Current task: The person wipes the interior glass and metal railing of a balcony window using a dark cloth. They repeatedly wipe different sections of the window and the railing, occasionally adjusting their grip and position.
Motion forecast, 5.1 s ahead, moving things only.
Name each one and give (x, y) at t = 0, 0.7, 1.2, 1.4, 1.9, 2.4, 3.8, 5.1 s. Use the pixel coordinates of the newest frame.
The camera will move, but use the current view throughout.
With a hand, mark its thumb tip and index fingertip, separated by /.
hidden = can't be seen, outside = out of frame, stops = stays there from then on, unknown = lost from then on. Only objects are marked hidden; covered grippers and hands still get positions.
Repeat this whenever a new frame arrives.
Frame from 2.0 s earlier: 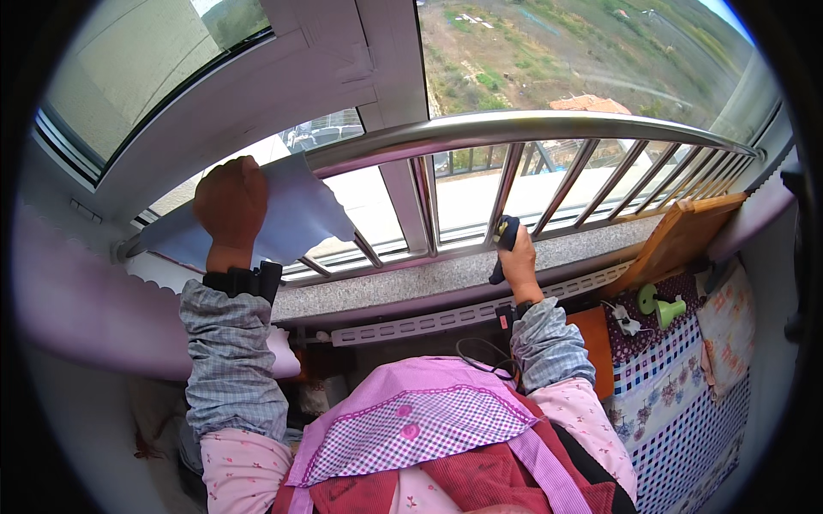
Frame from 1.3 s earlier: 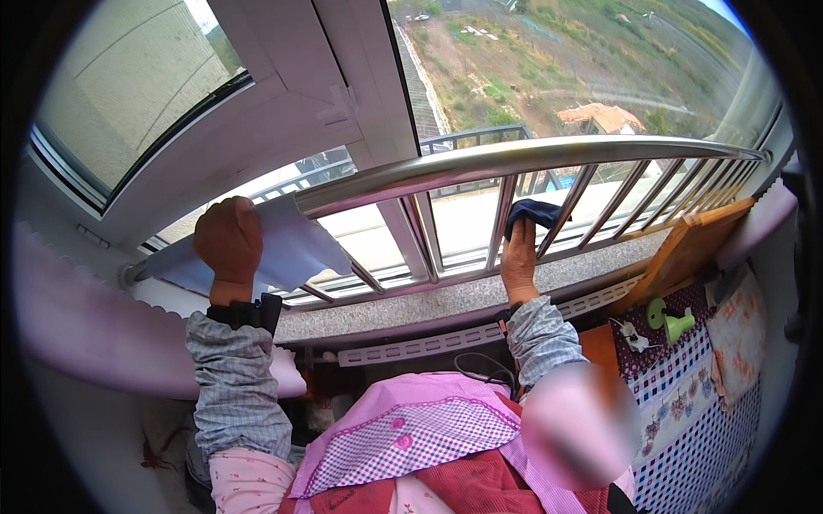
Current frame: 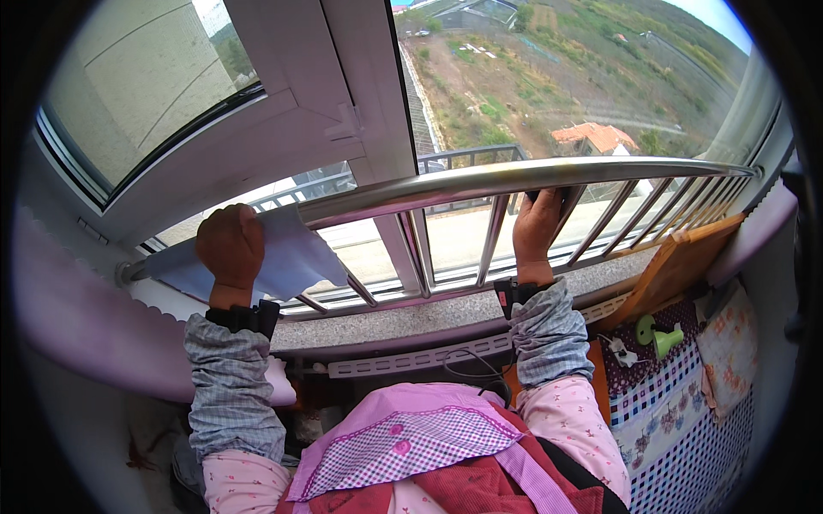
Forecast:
dark navy cloth: (545, 194) (511, 243) (471, 207) (458, 243) (478, 212) (469, 208) (450, 264) (490, 260)
right hand: (524, 199)/(548, 175) (489, 283)/(498, 256) (442, 216)/(438, 193) (453, 267)/(441, 240) (455, 228)/(483, 208) (440, 212)/(434, 189) (455, 282)/(444, 268) (496, 269)/(487, 262)

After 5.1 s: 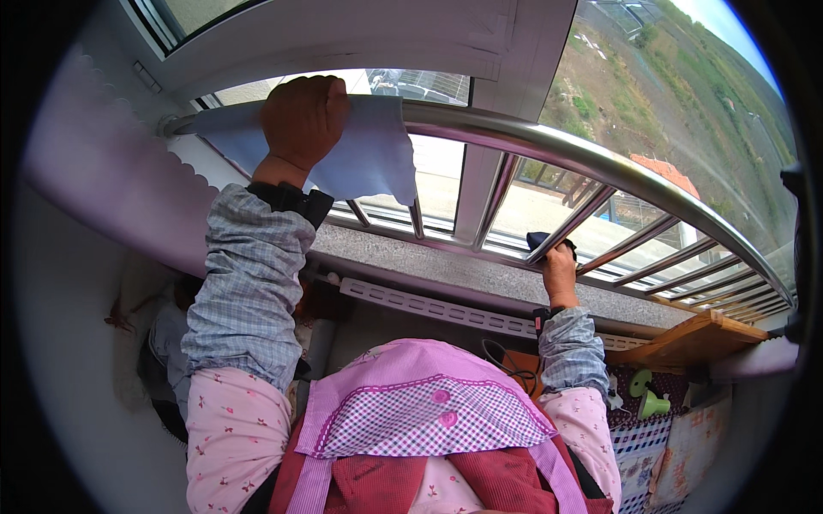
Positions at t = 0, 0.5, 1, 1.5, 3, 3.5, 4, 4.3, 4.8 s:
dark navy cloth: (545, 244) (583, 281) (445, 246) hidden (432, 264) (480, 152) (466, 167) (483, 159) (446, 250)
left hand: (343, 84)/(334, 97) (289, 86)/(284, 79) (443, 241)/(467, 241) (406, 157)/(403, 149) (421, 244)/(427, 248) (467, 166)/(472, 143) (459, 185)/(457, 162) (465, 171)/(467, 145) (440, 254)/(446, 245)
right hand: (547, 255)/(541, 245) (586, 277)/(595, 262) (461, 296)/(449, 262) (670, 148)/(664, 136) stops

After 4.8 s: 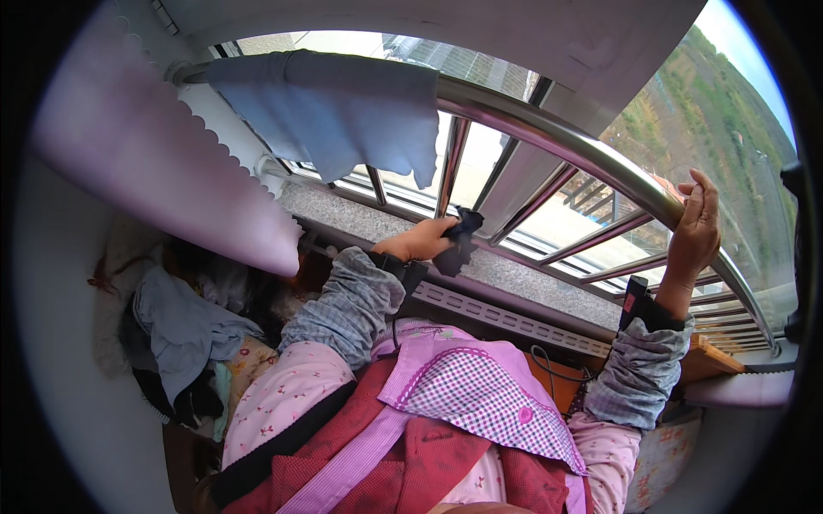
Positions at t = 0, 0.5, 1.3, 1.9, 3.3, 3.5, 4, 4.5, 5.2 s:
dark navy cloth: (459, 239) (419, 195) (461, 104) (411, 71) (465, 164) (433, 198) (362, 247) (500, 238) (701, 258)
left hand: (453, 242)/(460, 234) (425, 180)/(415, 176) (399, 121)/(411, 114) (427, 129)/(425, 111) (435, 177)/(439, 153) (421, 209)/(423, 189) (344, 211)/(353, 218) (490, 231)/(506, 235) (497, 75)/(455, 93)
right hand: (698, 187)/(693, 171) (701, 190)/(696, 173) (702, 195)/(697, 178) (700, 198)/(697, 180) (700, 194)/(695, 177) (701, 193)/(697, 176) (703, 193)/(700, 175) (481, 298)/(512, 234) (726, 237)/(729, 237)

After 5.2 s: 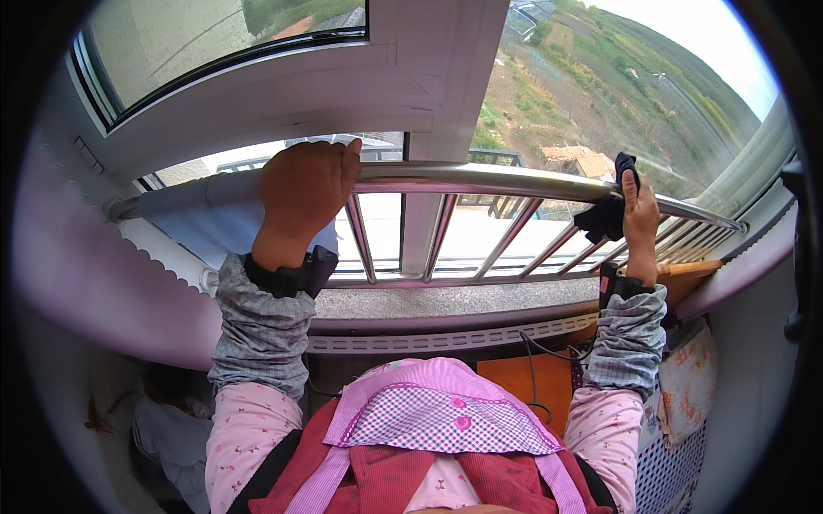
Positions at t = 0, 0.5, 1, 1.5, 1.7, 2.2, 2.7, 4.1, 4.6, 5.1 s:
dark navy cloth: (612, 203) (437, 189) (542, 202) (640, 205) (632, 200) (677, 214) (652, 234) (641, 246) (620, 268) (654, 247)
left hand: (354, 145)/(329, 173) (352, 147)/(326, 174) (351, 149)/(325, 175) (414, 166)/(386, 156) (488, 173)/(453, 171) (478, 167)/(440, 176) (477, 167)/(442, 175) (460, 164)/(434, 170) (472, 162)/(443, 172) (472, 164)/(447, 172)
right hand: (627, 172)/(632, 170) (366, 193)/(366, 161) (554, 178)/(562, 167) (655, 173)/(651, 177) (649, 182)/(649, 183) (700, 199)/(697, 199) (665, 242)/(664, 237) (639, 234)/(653, 241) (610, 255)/(610, 258) (640, 231)/(646, 230)

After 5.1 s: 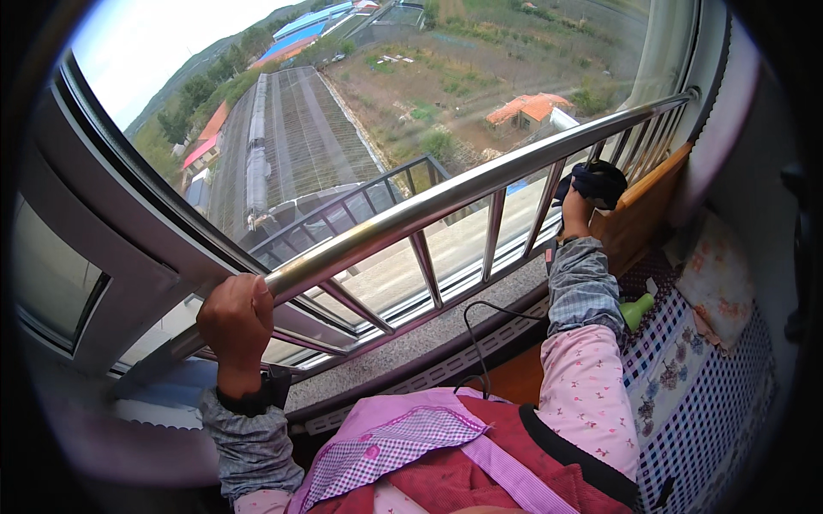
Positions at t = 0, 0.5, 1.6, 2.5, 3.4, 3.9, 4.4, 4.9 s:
dark navy cloth: (595, 182) (558, 190) (562, 201) (502, 246) (503, 272) (479, 295) (449, 266) (471, 308)
left hand: (260, 278)/(254, 291) (268, 273)/(256, 292) (266, 274)/(256, 292) (279, 265)/(263, 289) stops
right hand: (570, 174)/(576, 168) (540, 178)/(538, 190) (538, 181)/(542, 186) (479, 237)/(484, 242) (490, 266)/(489, 270) (453, 303)/(457, 292) (419, 255)/(423, 252) (442, 314)/(447, 310)

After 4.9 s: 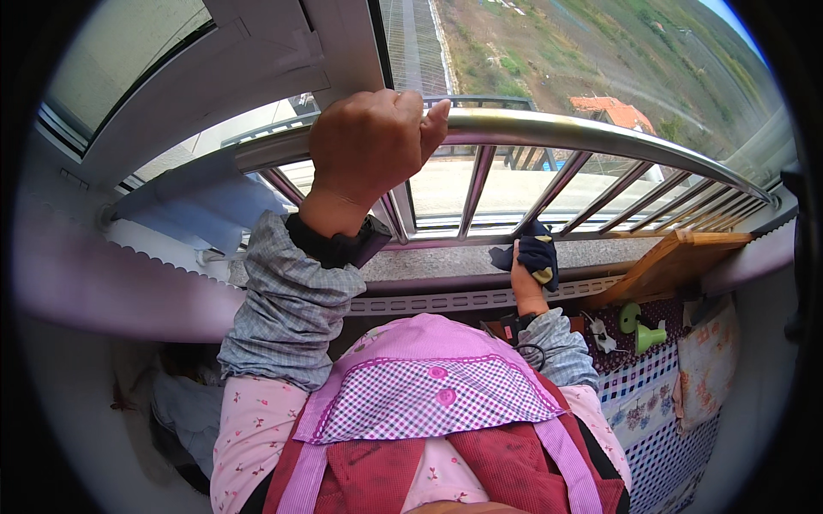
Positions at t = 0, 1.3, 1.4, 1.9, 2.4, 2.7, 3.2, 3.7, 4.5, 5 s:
dark navy cloth: (535, 254) (558, 247) (569, 218) (556, 200) (585, 172) (558, 198) (562, 174) (570, 187) (524, 172) (530, 168)
left hand: (435, 106)/(398, 127) (378, 89)/(363, 86) (377, 91)/(361, 90) (364, 98)/(348, 116) (370, 102)/(351, 119) (372, 102)/(351, 119) (381, 102)/(361, 119) (387, 100)/(370, 109) outside (364, 507)/outside
right hand: (507, 247)/(511, 245) (553, 247)/(563, 235) (559, 215)/(573, 206) (534, 196)/(544, 191) (560, 161)/(570, 158) (543, 192)/(549, 188) (545, 178)/(554, 157) (559, 186)/(566, 173) (499, 185)/(508, 164) (499, 177)/(507, 161)

